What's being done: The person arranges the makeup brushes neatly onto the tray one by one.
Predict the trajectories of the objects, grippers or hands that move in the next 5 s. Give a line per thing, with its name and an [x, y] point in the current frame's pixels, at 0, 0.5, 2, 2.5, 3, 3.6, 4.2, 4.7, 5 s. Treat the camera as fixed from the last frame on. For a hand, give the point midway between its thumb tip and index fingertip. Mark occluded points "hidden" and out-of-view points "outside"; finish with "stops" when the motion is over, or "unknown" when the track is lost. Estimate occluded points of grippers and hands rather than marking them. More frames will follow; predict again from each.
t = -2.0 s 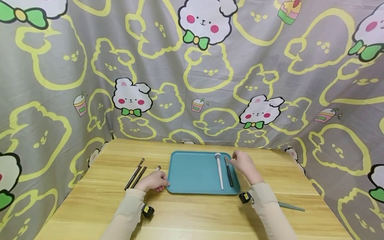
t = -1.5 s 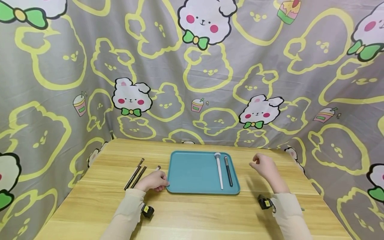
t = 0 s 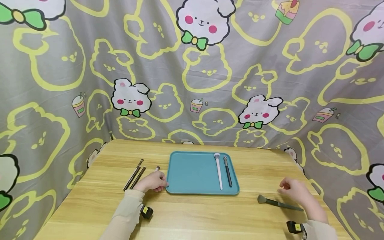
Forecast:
green-handled makeup brush: [280, 204] [279, 205] [277, 204] [277, 204] [276, 202] [271, 193] [260, 186] [250, 180] [245, 177]
right hand: [282, 190] [278, 200] [275, 206] [275, 205] [274, 202] [267, 192] [255, 181] [245, 175] [240, 171]

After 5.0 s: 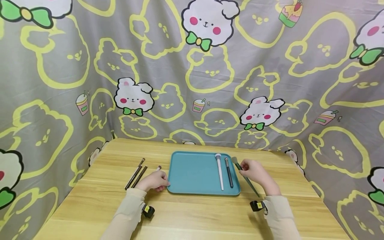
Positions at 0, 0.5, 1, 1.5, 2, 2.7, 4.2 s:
green-handled makeup brush: [247, 178] [238, 175] [228, 172] [220, 171] [214, 172] stops
right hand: [242, 172] [235, 168] [227, 164] [219, 162] [216, 165] [213, 167] [212, 164]

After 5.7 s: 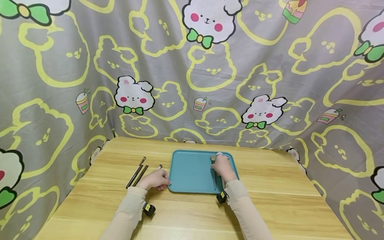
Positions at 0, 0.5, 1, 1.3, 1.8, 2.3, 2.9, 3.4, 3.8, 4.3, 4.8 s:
small pale pink makeup brush: [160, 167] [160, 167] [160, 167] [160, 167] [160, 167] [160, 167] [160, 167] [160, 167] [160, 167] [160, 167] [151, 185]
left hand: [168, 185] [168, 184] [168, 185] [168, 185] [168, 185] [168, 185] [168, 185] [166, 182] [157, 174] [153, 175] [154, 177]
right hand: [215, 161] [221, 162] [234, 162] [240, 166] [241, 174] [240, 178] stops

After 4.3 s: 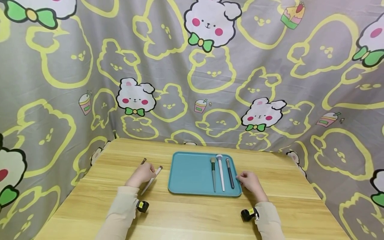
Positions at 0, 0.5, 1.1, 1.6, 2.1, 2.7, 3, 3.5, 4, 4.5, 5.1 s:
small pale pink makeup brush: [152, 181] [153, 181] [152, 181] [153, 180] [154, 179] [156, 177] [159, 176] [168, 172] [183, 172] [196, 174] [205, 175]
left hand: [154, 176] [154, 178] [155, 178] [155, 179] [157, 175] [160, 173] [162, 171] [170, 169] [184, 167] [196, 169] [204, 171]

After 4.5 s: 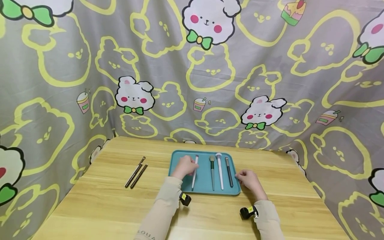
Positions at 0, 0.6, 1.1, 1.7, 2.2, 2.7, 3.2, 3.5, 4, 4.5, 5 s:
small pale pink makeup brush: [194, 173] [204, 174] stops
left hand: [195, 168] [203, 170] [204, 170] [206, 170] [206, 171] [207, 171] [207, 171] [207, 171] [206, 167] [201, 161] [185, 156]

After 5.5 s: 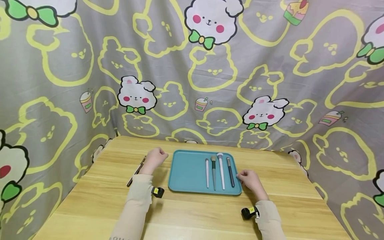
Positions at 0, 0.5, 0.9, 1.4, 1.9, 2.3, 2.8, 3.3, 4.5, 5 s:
thin dark brown makeup brush: [141, 175] [141, 175] [141, 175] [141, 175] [143, 176] [143, 176] [143, 175] [143, 172] [151, 168] [160, 164]
left hand: [165, 156] [150, 162] [143, 167] [141, 170] [142, 171] [145, 169] [144, 169] [145, 168] [152, 163] [160, 160]

